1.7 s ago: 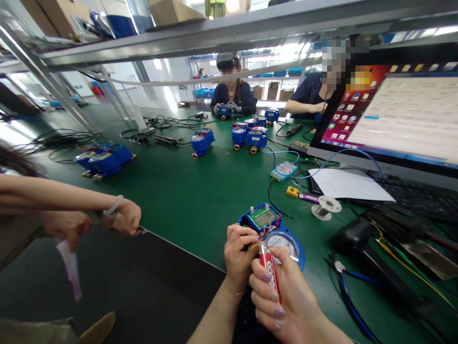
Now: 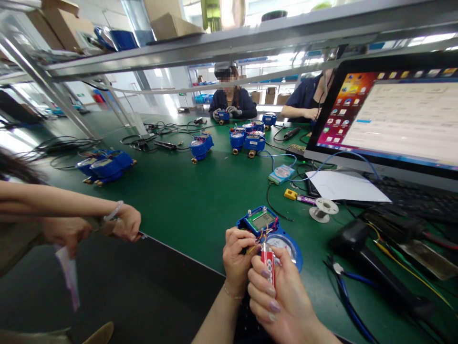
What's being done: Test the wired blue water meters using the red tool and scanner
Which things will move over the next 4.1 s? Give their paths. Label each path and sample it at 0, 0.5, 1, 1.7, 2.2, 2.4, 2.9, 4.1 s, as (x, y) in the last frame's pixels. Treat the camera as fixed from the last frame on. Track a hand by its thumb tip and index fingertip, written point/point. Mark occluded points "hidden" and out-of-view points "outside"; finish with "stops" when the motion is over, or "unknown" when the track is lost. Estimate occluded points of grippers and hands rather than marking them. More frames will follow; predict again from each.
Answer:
red lighter: (268, 266) (269, 264) (269, 263) (269, 264) (269, 264) (269, 264) (264, 267) (285, 226)
blue water meter with exposed wires: (271, 241) (271, 242) (272, 242) (272, 242) (272, 242) (272, 241) (272, 241) (274, 252)
right hand: (267, 250)/(270, 277) (268, 246)/(271, 277) (266, 249)/(271, 272) (267, 249)/(271, 275) (270, 242)/(270, 274) (268, 244)/(269, 274) (259, 249)/(265, 279) (264, 235)/(263, 237)

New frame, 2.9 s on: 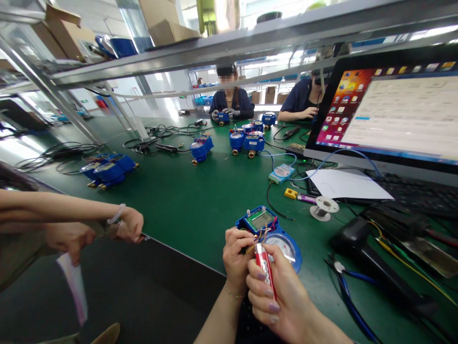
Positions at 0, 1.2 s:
red lighter: (263, 267) (283, 226)
blue water meter with exposed wires: (271, 241) (273, 251)
right hand: (259, 249)/(263, 278) (262, 235)/(262, 237)

